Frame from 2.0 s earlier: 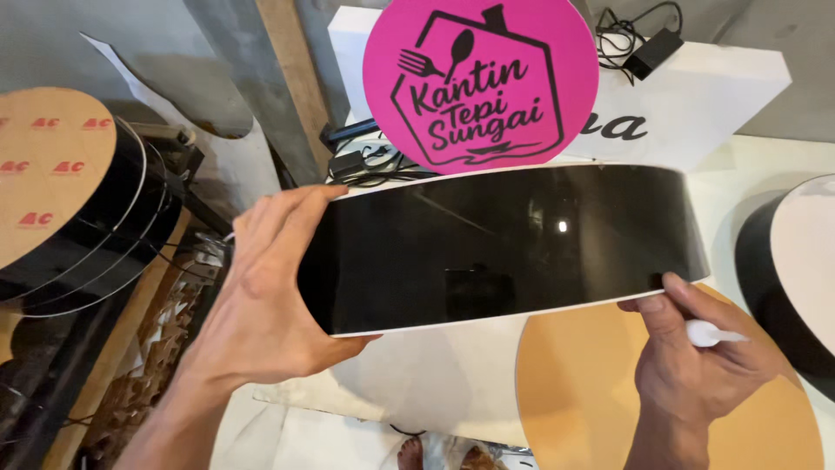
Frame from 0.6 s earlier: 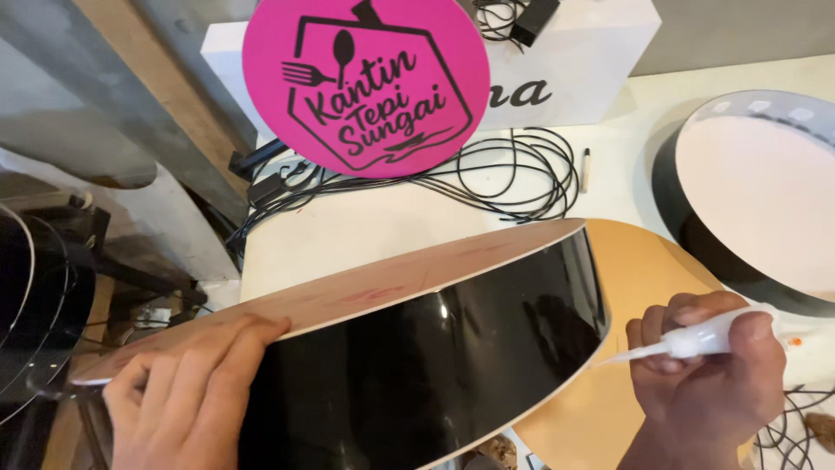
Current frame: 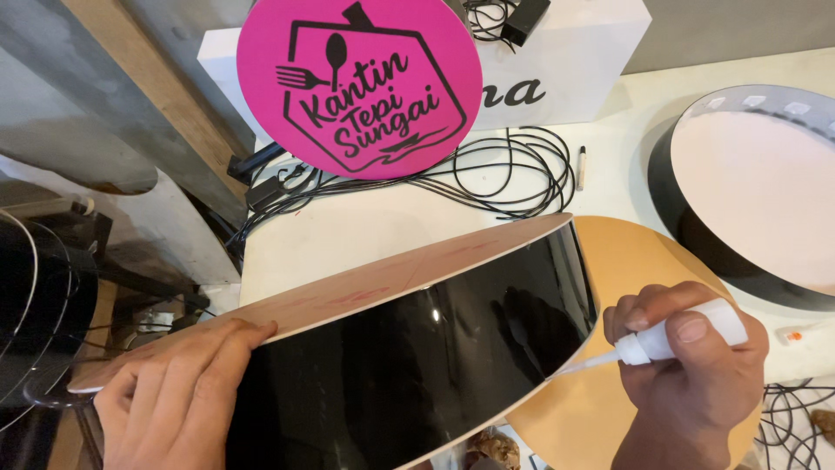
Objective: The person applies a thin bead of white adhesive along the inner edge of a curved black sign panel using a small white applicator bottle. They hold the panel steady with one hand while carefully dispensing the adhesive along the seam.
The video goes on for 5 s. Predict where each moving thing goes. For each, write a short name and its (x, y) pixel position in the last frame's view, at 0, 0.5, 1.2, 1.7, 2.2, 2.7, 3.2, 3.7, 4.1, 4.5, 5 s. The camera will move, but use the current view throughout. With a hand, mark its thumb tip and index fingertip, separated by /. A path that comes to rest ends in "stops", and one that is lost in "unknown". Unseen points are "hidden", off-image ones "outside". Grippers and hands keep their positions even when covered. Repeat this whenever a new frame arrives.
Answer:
round sign box with glossy black rim: (372, 359) (371, 364) (377, 370) (369, 376) (367, 378) (364, 377) (362, 369) (366, 362) (392, 351) (376, 367) (357, 362)
small white glue bottle: (668, 338) (685, 328) (624, 362) (635, 358) (637, 363) (635, 360) (629, 337) (635, 332) (604, 419) (600, 421) (592, 407)
left hand: (275, 413)/(259, 321) (296, 448)/(258, 324) outside/(261, 321) outside/(259, 338) outside/(259, 338) outside/(255, 340) outside/(230, 325) outside/(254, 316) (426, 428)/(357, 273) outside/(204, 315) (302, 464)/(206, 329)
right hand: (681, 329)/(644, 319) (701, 313)/(663, 304) (554, 359)/(584, 296) (560, 357)/(588, 298) (564, 365)/(589, 306) (563, 362)/(590, 307) (564, 335)/(583, 286) (574, 334)/(590, 285) (513, 386)/(541, 335) (502, 393)/(527, 343) (503, 382)/(533, 339)

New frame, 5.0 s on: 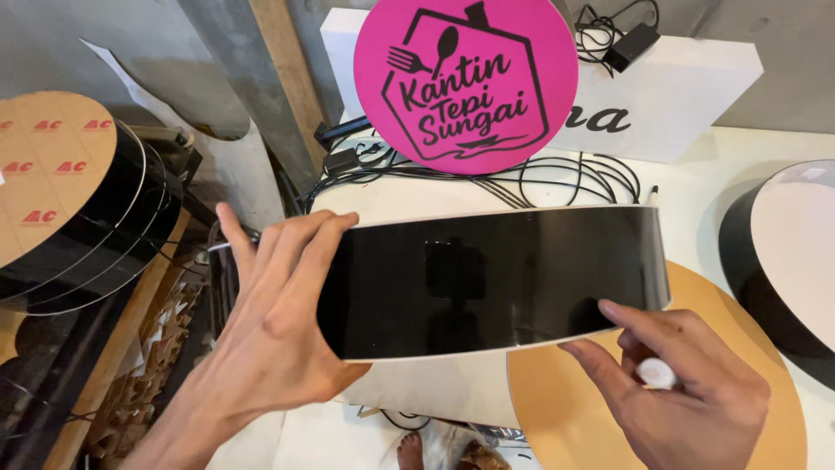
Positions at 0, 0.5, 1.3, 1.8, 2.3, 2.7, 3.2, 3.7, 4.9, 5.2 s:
round sign box with glossy black rim: (450, 285) (422, 204) (416, 170) (407, 159) (412, 162) (413, 164) (422, 173) (429, 174) (434, 173) (468, 180)
small white glue bottle: (655, 373) (620, 281) (629, 216) (611, 175) (597, 178) (594, 181) (584, 187) (581, 197) (598, 265) (571, 270)
left hand: (382, 358)/(347, 220) (401, 270)/(368, 136) (422, 239)/(381, 105) (425, 228)/(385, 98) (433, 228)/(393, 98) (434, 232)/(394, 99) (455, 241)/(417, 105) (463, 241)/(425, 102) (472, 242)/(431, 101) (503, 242)/(463, 106)
right hand: (570, 340)/(610, 304) (560, 264)/(584, 235) (636, 222)/(637, 203) (631, 148)/(589, 170) (613, 151)/(579, 165) (606, 154)/(575, 168) (590, 162)/(566, 169) (583, 169)/(557, 181) (546, 259)/(578, 229) (518, 242)/(550, 199)

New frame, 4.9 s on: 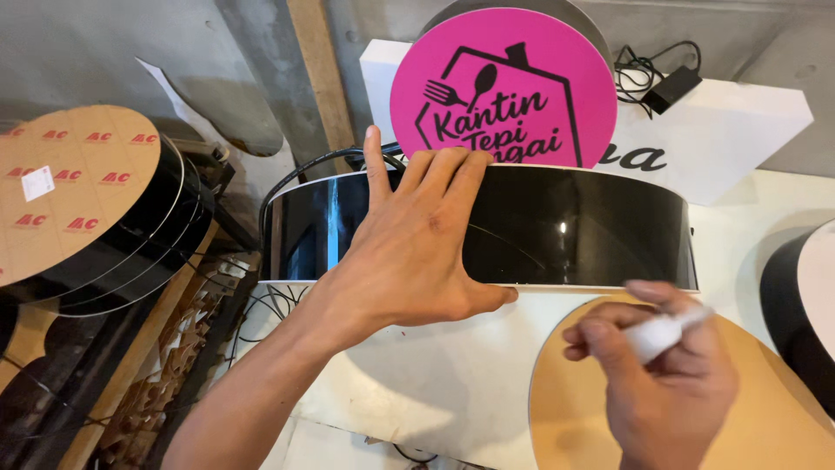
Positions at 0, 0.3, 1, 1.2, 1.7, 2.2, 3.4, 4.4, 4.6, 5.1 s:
round sign box with glossy black rim: (483, 226) (516, 234) (498, 235) (505, 239) (511, 243) (502, 250) (493, 245) (485, 253) (489, 261) (491, 268)
small white glue bottle: (655, 336) (624, 338) (686, 339) (704, 373) (744, 369) (717, 346) (694, 335) (736, 275) (687, 332) (622, 350)
left hand: (518, 299)/(484, 155) (551, 302)/(517, 161) (458, 304)/(425, 164) (468, 308)/(440, 172) (503, 313)/(448, 170) (501, 320)/(446, 176) (497, 312)/(439, 173) (467, 324)/(459, 156) (472, 330)/(459, 188) (493, 337)/(477, 200)
right hand: (596, 323)/(632, 294) (566, 301)/(602, 260) (624, 314)/(656, 259) (677, 395)/(722, 353) (755, 379)/(757, 349) (723, 330)/(694, 322) (686, 313)/(666, 306) (781, 265)/(722, 257) (676, 333)/(665, 309) (585, 336)/(597, 313)

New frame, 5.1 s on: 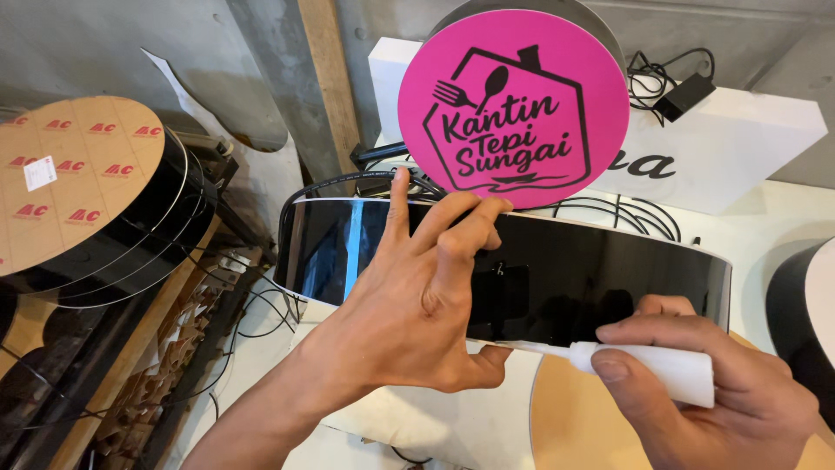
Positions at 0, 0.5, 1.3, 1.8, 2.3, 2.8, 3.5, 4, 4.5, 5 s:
round sign box with glossy black rim: (506, 278) (507, 283) (503, 279) (489, 287) (485, 295) (482, 292) (479, 289) (481, 293) (473, 288) (491, 295)
small white glue bottle: (639, 367) (671, 379) (789, 370) (688, 381) (652, 381) (698, 390) (685, 386) (755, 388) (731, 339) (709, 382)
left hand: (504, 348)/(496, 208) (501, 345)/(498, 215) (441, 338)/(420, 217) (392, 341)/(368, 245) (393, 346)/(365, 263) (386, 339)/(353, 262) (383, 340)/(347, 258) (378, 339)/(346, 262) (391, 347)/(399, 199) (487, 362)/(515, 251)
right hand: (601, 350)/(614, 327) (630, 362)/(639, 349) (811, 372)/(808, 342) (692, 379)/(660, 354) (646, 357)/(625, 347) (691, 356)/(671, 362) (682, 354)/(664, 354) (775, 369)/(757, 373) (781, 321)/(717, 322) (736, 373)/(691, 363)

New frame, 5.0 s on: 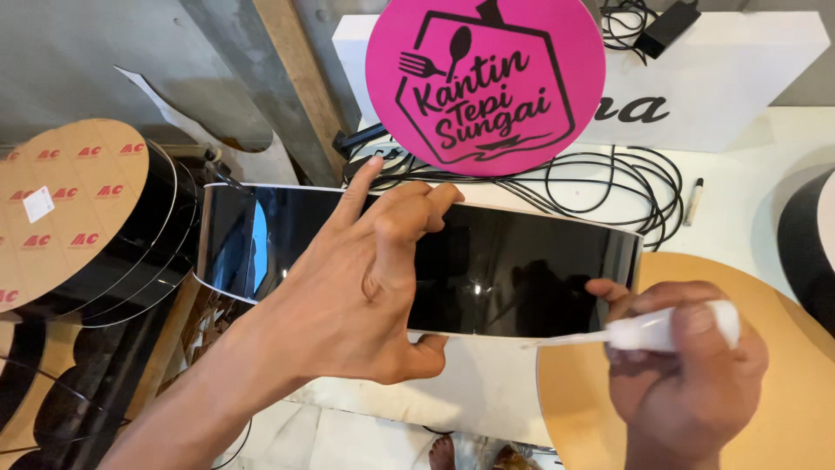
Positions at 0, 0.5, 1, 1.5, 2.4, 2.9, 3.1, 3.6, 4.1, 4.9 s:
round sign box with glossy black rim: (431, 268) (432, 280) (431, 277) (425, 272) (411, 270) (411, 266) (445, 271) (430, 278) (418, 287) (416, 284)
small white glue bottle: (663, 329) (607, 346) (609, 344) (690, 352) (659, 351) (674, 283) (673, 293) (670, 336) (645, 379) (675, 392)
left hand: (434, 336)/(433, 220) (435, 349)/(435, 221) (436, 348)/(434, 226) (431, 342)/(428, 223) (405, 334)/(371, 254) (392, 332)/(389, 222) (445, 363)/(473, 202) (410, 337)/(440, 234) (390, 343)/(399, 258) (382, 345)/(400, 221)
right hand: (687, 317)/(646, 312) (611, 325)/(588, 322) (610, 324)/(590, 322) (701, 329)/(671, 339) (666, 329)/(639, 331) (711, 260)/(667, 270) (708, 276)/(665, 282) (704, 324)/(659, 318) (654, 366)/(624, 357) (682, 374)/(656, 377)

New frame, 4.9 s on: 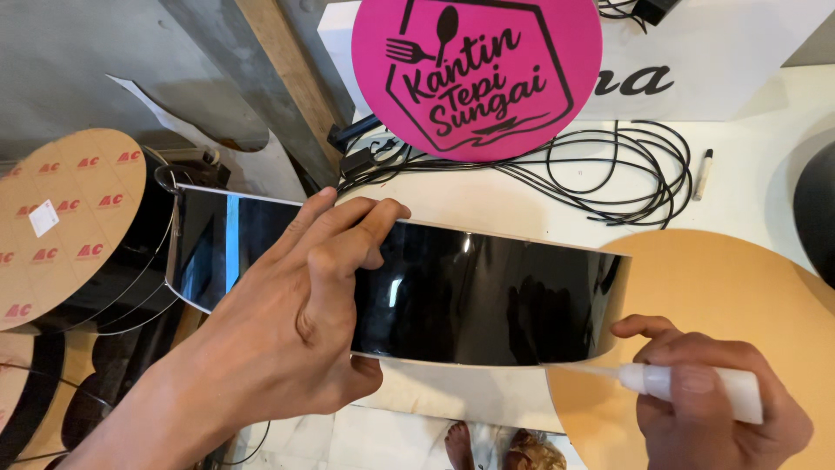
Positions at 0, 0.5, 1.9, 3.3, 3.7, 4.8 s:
round sign box with glossy black rim: (398, 287) (397, 286) (391, 302) (406, 293) (423, 309) (426, 283)
small white glue bottle: (678, 386) (695, 381) (712, 323) (666, 357) (642, 363) (586, 367)
left hand: (370, 349)/(372, 224) (369, 345)/(363, 224) (343, 378)/(309, 318) (402, 361)/(410, 251) (430, 383)/(431, 265) (423, 358)/(417, 268)
right hand: (686, 368)/(659, 370) (707, 354)/(674, 365) (753, 308)/(709, 310) (705, 340)/(653, 342) (676, 347)/(626, 344) (584, 348)/(566, 333)

